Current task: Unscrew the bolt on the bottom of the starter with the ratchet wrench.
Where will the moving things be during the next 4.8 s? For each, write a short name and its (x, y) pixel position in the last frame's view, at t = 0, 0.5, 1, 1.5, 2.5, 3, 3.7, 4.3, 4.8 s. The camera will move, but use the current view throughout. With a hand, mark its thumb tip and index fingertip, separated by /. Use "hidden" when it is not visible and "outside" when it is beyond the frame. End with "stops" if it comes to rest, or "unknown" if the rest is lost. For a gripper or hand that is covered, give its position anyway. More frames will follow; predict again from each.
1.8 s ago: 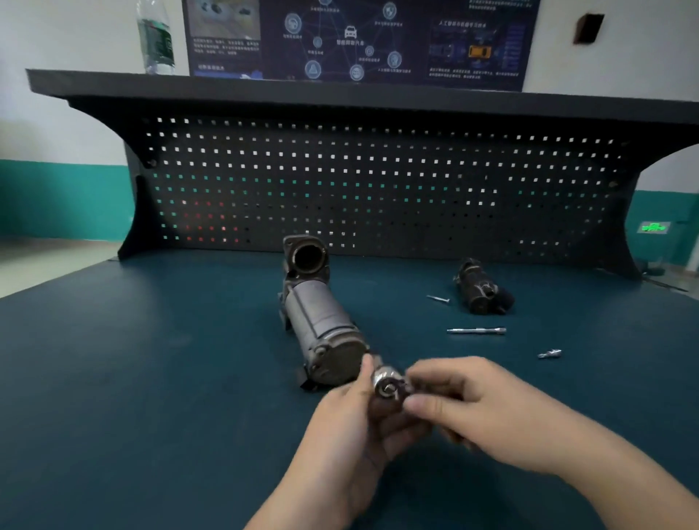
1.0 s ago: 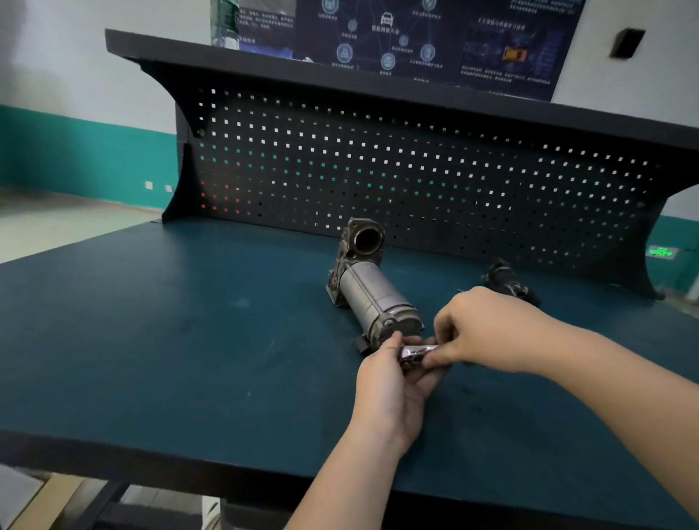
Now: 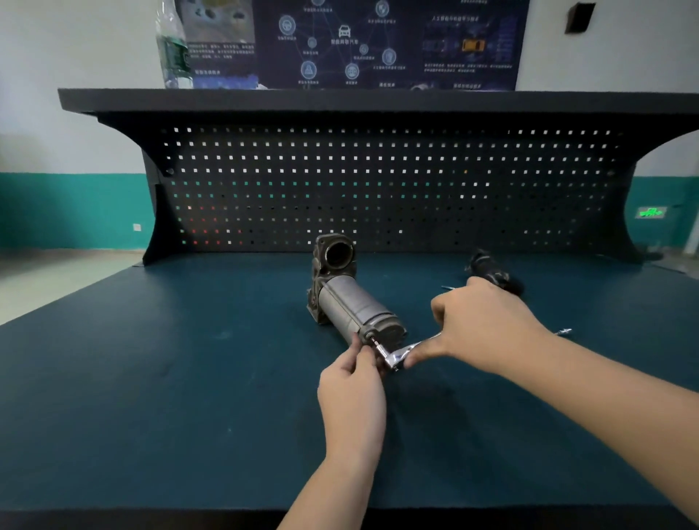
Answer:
ratchet wrench with black handle: (435, 341) (451, 316) (465, 335) (464, 329) (449, 307) (446, 307) (429, 324) (459, 321) (458, 328)
long thin through bolt: (346, 309) (346, 309) (361, 311) stops
left hand: (371, 349)/(381, 332) (421, 336)/(430, 351) (417, 340)/(425, 347) (417, 340)/(426, 349) (422, 336)/(434, 342) (419, 334)/(431, 342) (416, 344)/(426, 349) stops
right hand: (399, 374)/(445, 334) (418, 342)/(442, 295) (470, 302)/(469, 328) (471, 294)/(467, 320) (441, 273)/(445, 300) (427, 281)/(438, 310) (410, 299)/(421, 325) (459, 295)/(444, 315) (460, 302)/(450, 322)

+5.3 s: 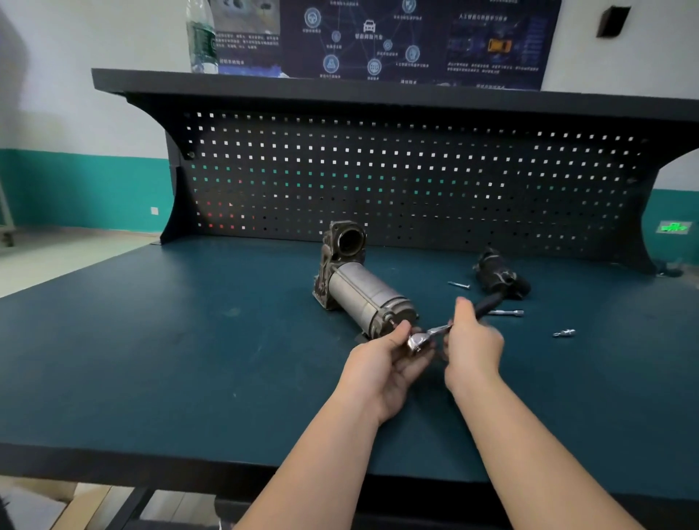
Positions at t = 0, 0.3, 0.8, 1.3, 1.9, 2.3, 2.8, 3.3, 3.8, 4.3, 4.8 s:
ratchet wrench with black handle: (461, 319) (457, 304) (459, 307) (453, 326) (441, 309) (454, 309) (426, 316) (460, 306) (447, 308) (444, 295) (471, 297)
long thin through bolt: (363, 296) (362, 295) (361, 294) (361, 295) (364, 295) (363, 296) (362, 296) (362, 295) (362, 295) (364, 292) (376, 289)
left hand: (415, 328)/(425, 335) (415, 326)/(422, 330) (414, 326)/(423, 330) (415, 322)/(423, 330) (416, 325)/(422, 331) (413, 326)/(423, 332) (416, 326)/(424, 332) (415, 323)/(425, 330) (373, 324)/(397, 336) (370, 317)/(383, 334) (439, 316)/(438, 339)
right hand: (461, 294)/(451, 314) (447, 274)/(444, 306) (458, 281)/(448, 307) (462, 296)/(449, 318) (421, 288)/(425, 315) (439, 282)/(439, 315) (406, 296)/(424, 323) (453, 277)/(445, 309) (433, 287)/(437, 321) (427, 272)/(442, 305) (456, 273)/(464, 311)

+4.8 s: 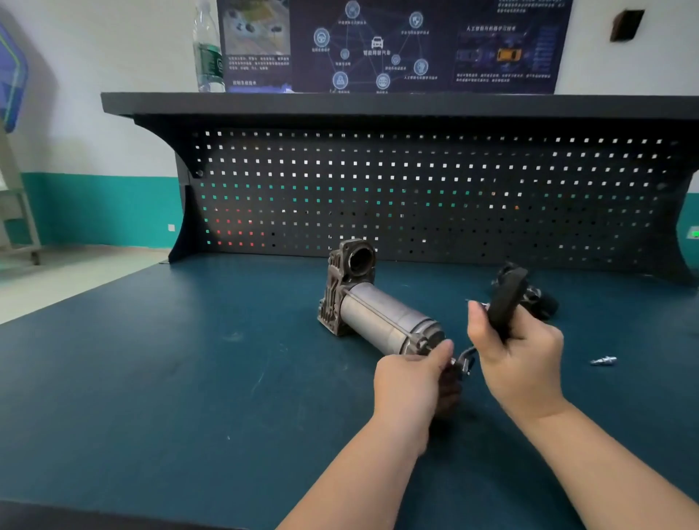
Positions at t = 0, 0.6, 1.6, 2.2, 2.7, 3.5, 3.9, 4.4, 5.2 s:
ratchet wrench with black handle: (494, 326) (470, 348) (505, 326) (483, 330) (494, 323) (482, 341) (505, 331) (469, 350) (503, 327)
left hand: (457, 345)/(457, 370) (460, 359)/(466, 354) (462, 355)/(464, 360) (459, 347)/(464, 354) (458, 348)/(463, 354) (464, 348)/(471, 358) (462, 350)/(466, 360) (463, 353)/(468, 355) (459, 352)/(464, 359)
right hand: (476, 299)/(486, 341) (447, 334)/(461, 349) (494, 297)/(489, 328) (459, 313)/(471, 338) (473, 302)/(479, 333) (460, 322)/(467, 348) (489, 305)/(490, 338) (445, 333)/(467, 364) (493, 299)/(490, 333)

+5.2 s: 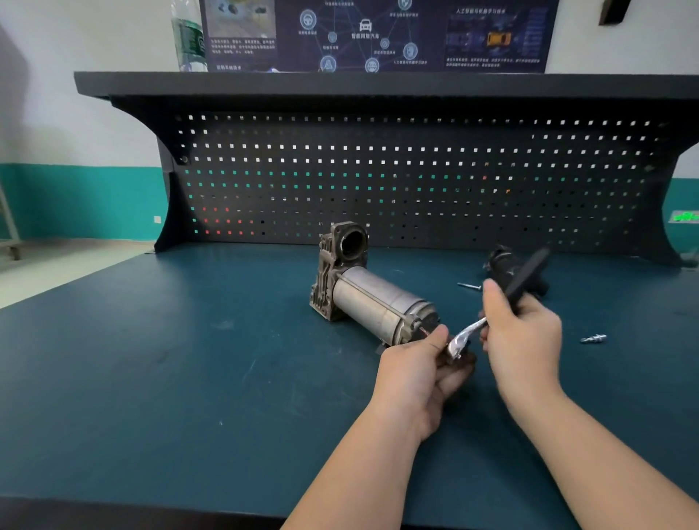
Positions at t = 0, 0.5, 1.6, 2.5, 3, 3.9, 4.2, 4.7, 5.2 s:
ratchet wrench with black handle: (498, 307) (489, 307) (494, 312) (493, 321) (493, 320) (487, 310) (431, 332) (480, 306) (477, 301)
right hand: (488, 279)/(485, 313) (466, 287)/(472, 322) (485, 284)/(481, 313) (484, 295)/(482, 318) (485, 295)/(485, 320) (468, 290)/(474, 327) (413, 309)/(437, 327) (455, 288)/(466, 320) (458, 283)/(464, 317)

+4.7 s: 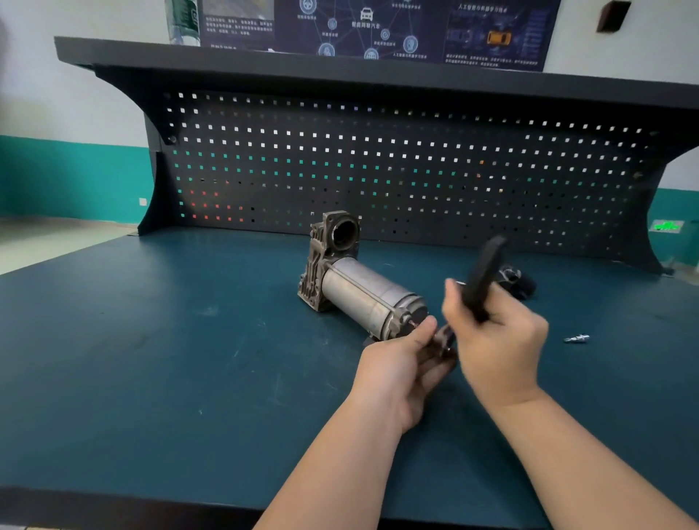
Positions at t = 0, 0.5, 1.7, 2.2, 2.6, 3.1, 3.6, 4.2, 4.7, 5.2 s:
right hand: (447, 281)/(456, 315) (451, 277)/(455, 312) (450, 269)/(453, 306) (461, 271)/(458, 304) (445, 277)/(445, 308) (463, 267)/(460, 307) (474, 270)/(466, 308) (477, 280)/(469, 310) (471, 272)/(464, 310) (454, 282)/(453, 315)

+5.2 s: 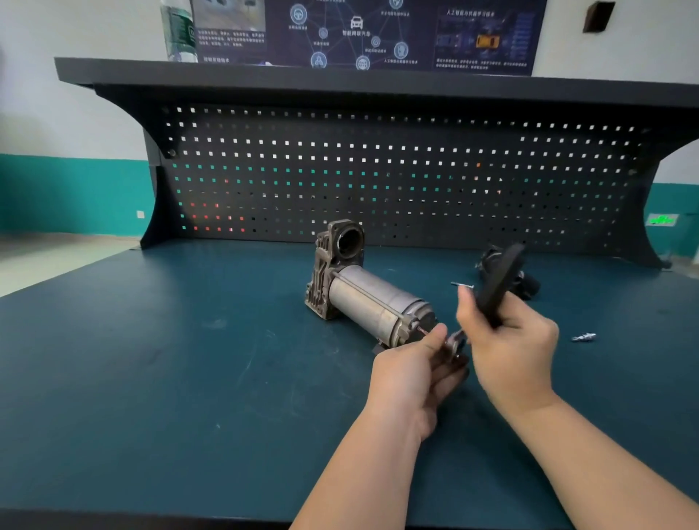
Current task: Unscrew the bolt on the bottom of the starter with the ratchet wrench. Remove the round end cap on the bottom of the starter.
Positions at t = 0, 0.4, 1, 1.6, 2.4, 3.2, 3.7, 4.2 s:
ratchet wrench with black handle: (484, 307) (491, 304) (485, 302) (485, 321) (488, 309) (501, 306) (547, 305) (590, 324)
long thin through bolt: (378, 302) (377, 301) (378, 302) (377, 302) (377, 304) (384, 311) (411, 322) (491, 384)
left hand: (453, 330)/(458, 335) (452, 333)/(457, 337) (451, 330)/(454, 335) (451, 335)/(456, 339) (442, 335)/(451, 340) (443, 326)/(460, 335) (467, 339)/(477, 345) (584, 441)/(583, 458)
right hand: (463, 287)/(464, 320) (472, 281)/(473, 319) (466, 280)/(464, 312) (475, 297)/(477, 319) (477, 285)/(472, 314) (491, 279)/(491, 310) (535, 267)/(531, 314) (577, 285)/(587, 322)

